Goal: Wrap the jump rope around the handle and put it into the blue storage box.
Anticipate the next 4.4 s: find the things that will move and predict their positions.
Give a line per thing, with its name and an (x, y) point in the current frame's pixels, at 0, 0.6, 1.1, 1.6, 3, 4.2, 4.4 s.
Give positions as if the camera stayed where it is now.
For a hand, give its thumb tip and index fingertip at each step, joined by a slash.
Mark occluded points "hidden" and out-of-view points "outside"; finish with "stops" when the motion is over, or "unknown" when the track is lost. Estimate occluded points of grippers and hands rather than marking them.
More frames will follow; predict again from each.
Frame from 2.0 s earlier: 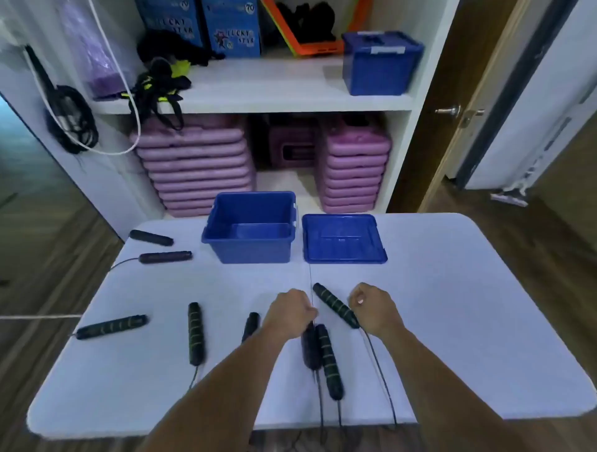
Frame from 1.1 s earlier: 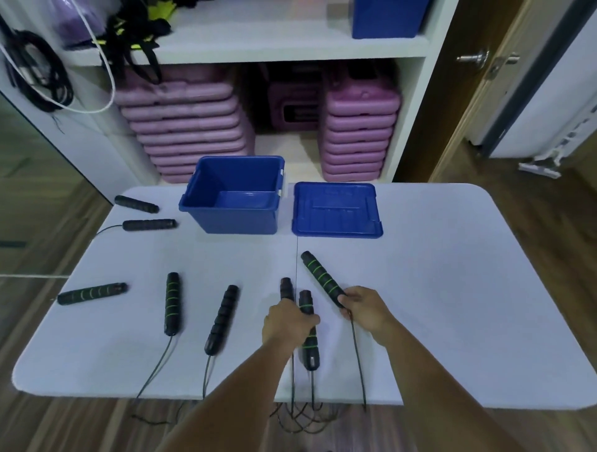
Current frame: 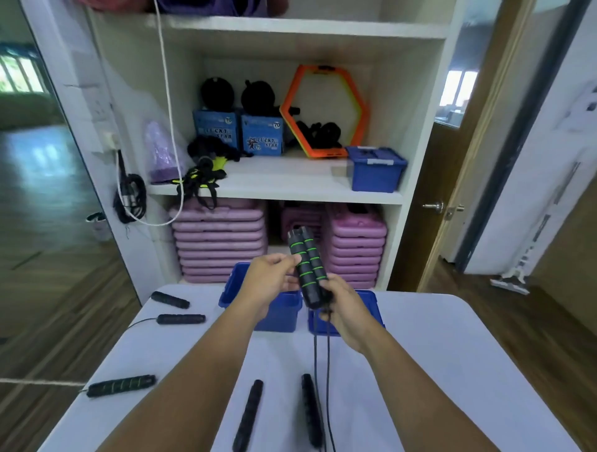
jump rope with green-striped black handles: (309, 267) (300, 265) (304, 277) (250, 219) (268, 224) (276, 294) (291, 293)
left hand: (299, 257)/(303, 266) (290, 276)/(298, 226) (282, 274)/(294, 249) (262, 233)/(268, 237) (276, 250)/(263, 229) (270, 330)/(288, 274) (277, 333)/(284, 280)
right hand: (319, 283)/(312, 283) (311, 269)/(303, 274) (316, 263)/(302, 277) (324, 246)/(312, 261) (303, 217)/(298, 237) (303, 256)/(303, 252) (302, 252)/(305, 253)

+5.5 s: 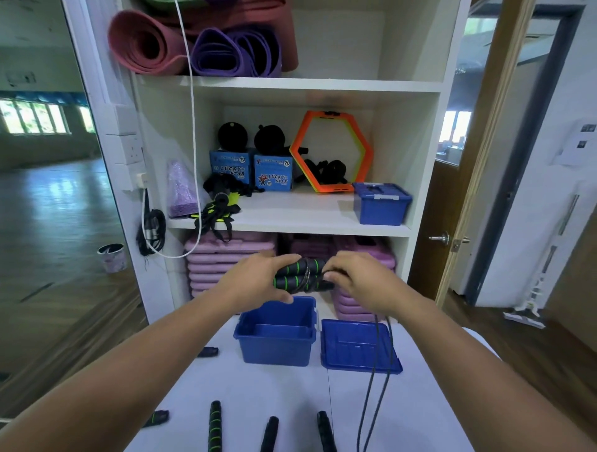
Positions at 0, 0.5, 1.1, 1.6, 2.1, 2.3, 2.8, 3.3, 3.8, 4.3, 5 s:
jump rope with green-striped black handles: (303, 276) (326, 295) (294, 225) (310, 265) (345, 299) (344, 285) (298, 222) (327, 283) (347, 290) (303, 234) (335, 320)
left hand: (295, 297)/(298, 251) (311, 330)/(311, 280) (297, 253)/(283, 230) (306, 288)/(297, 252) (318, 327)/(325, 281) (315, 324)/(324, 274) (294, 249)/(276, 220) (312, 308)/(314, 262) (316, 322)/(314, 276) (300, 256)/(279, 236) (313, 341)/(312, 303)
right hand: (324, 271)/(322, 273) (331, 262)/(334, 264) (318, 276)/(306, 277) (323, 269)/(323, 273) (328, 268)/(341, 266) (342, 257)/(346, 264) (322, 278)/(316, 292) (326, 253)/(326, 258) (331, 263)/(333, 268) (313, 290)/(303, 293) (321, 269)/(320, 271)

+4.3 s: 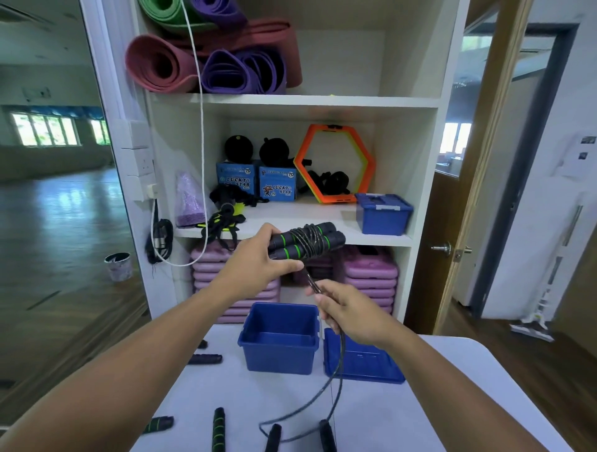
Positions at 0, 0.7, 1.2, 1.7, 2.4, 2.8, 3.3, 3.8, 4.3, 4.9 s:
jump rope with green-striped black handles: (306, 242) (336, 324) (323, 293) (281, 257) (316, 312) (333, 319) (324, 268) (304, 263) (308, 261) (298, 250)
left hand: (303, 263)/(283, 244) (315, 343)/(314, 307) (301, 314)/(302, 281) (280, 272)/(262, 255) (303, 332)/(300, 298) (310, 340)/(304, 300) (310, 295)/(298, 273) (302, 277)/(283, 273) (305, 272)/(290, 273) (298, 276)/(285, 258)
right hand: (316, 295)/(306, 299) (323, 275)/(322, 277) (334, 299)/(329, 304) (312, 304)/(322, 317) (310, 280)/(317, 269) (305, 270)/(309, 270) (328, 290)/(328, 296) (307, 282)/(309, 300) (312, 263)/(316, 288) (310, 267)/(303, 282)

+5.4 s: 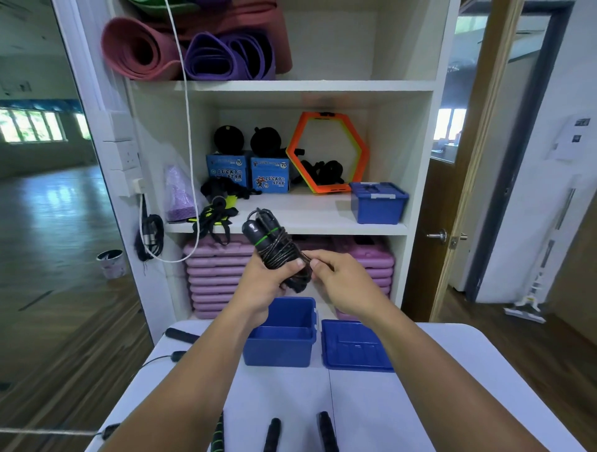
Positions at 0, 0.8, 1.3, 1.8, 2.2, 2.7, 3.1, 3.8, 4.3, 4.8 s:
jump rope with green-striped black handles: (277, 249) (270, 247) (267, 247) (281, 234) (293, 234) (297, 240) (306, 256) (285, 265) (286, 277) (275, 293)
left hand: (305, 262)/(293, 254) (283, 242)/(285, 244) (282, 247)/(274, 239) (293, 229)/(297, 232) (302, 231)/(309, 230) (301, 244)/(310, 243) (312, 266)/(310, 244) (301, 275)/(298, 247) (300, 298)/(303, 256) (280, 315)/(289, 280)
right hand: (315, 259)/(295, 253) (317, 252)/(311, 253) (322, 238)/(308, 242) (319, 246)/(311, 262) (327, 245)/(315, 227) (326, 221)/(316, 232) (324, 229)/(318, 238) (330, 258)/(324, 255) (322, 259)/(329, 253) (309, 266)/(309, 256)

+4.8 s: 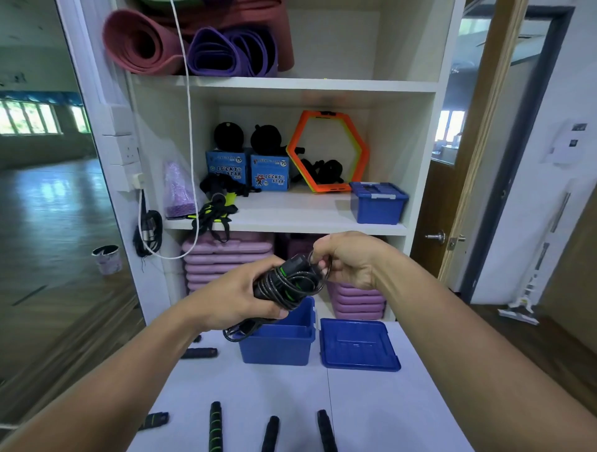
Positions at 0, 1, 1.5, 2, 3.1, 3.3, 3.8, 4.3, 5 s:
jump rope with green-striped black handles: (280, 291) (270, 283) (274, 281) (281, 283) (290, 288) (288, 290) (289, 288) (288, 278) (287, 285)
left hand: (285, 314)/(294, 278) (284, 295)/(285, 264) (291, 292)/(289, 260) (303, 289)/(298, 259) (294, 245)/(300, 257) (291, 240)/(300, 256) (297, 234)/(301, 245) (297, 223)/(295, 237) (293, 230)/(297, 240)
right hand: (314, 265)/(314, 255) (303, 248)/(294, 246) (299, 253)/(291, 245) (302, 256)/(298, 245) (303, 265)/(297, 250) (302, 265)/(295, 251) (293, 267)/(294, 260) (306, 235)/(295, 234) (300, 238)/(289, 249)

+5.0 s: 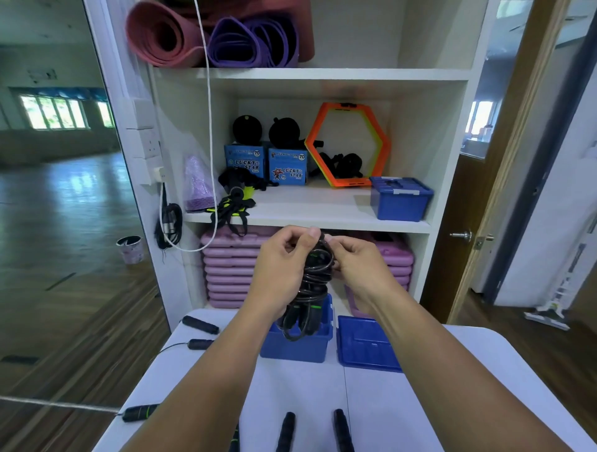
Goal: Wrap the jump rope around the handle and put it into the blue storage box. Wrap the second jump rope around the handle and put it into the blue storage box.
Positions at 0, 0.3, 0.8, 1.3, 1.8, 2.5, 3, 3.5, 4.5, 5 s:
jump rope with green-striped black handles: (309, 284) (301, 289) (269, 287) (276, 285) (296, 286) (285, 313) (273, 322) stops
jump rope with plain black handles: (342, 431) (342, 431) (342, 431) (342, 431) (342, 431) hidden hidden hidden outside (344, 448)
left hand: (317, 227)/(321, 238) (296, 230)/(307, 249) (258, 229)/(271, 250) (274, 273)/(276, 263) (283, 278)/(288, 284) (258, 313)/(258, 307) (259, 314)/(259, 308) (259, 313)/(257, 307) (293, 416)/(285, 408) (298, 436)/(288, 420)
right hand: (322, 235)/(311, 246) (315, 245)/(300, 250) (281, 243)/(273, 243) (297, 256)/(287, 261) (299, 285)/(299, 286) (286, 311)/(289, 315) (278, 325)/(279, 327) (276, 324)/(283, 326) (335, 410)/(339, 410) (341, 444)/(350, 438)

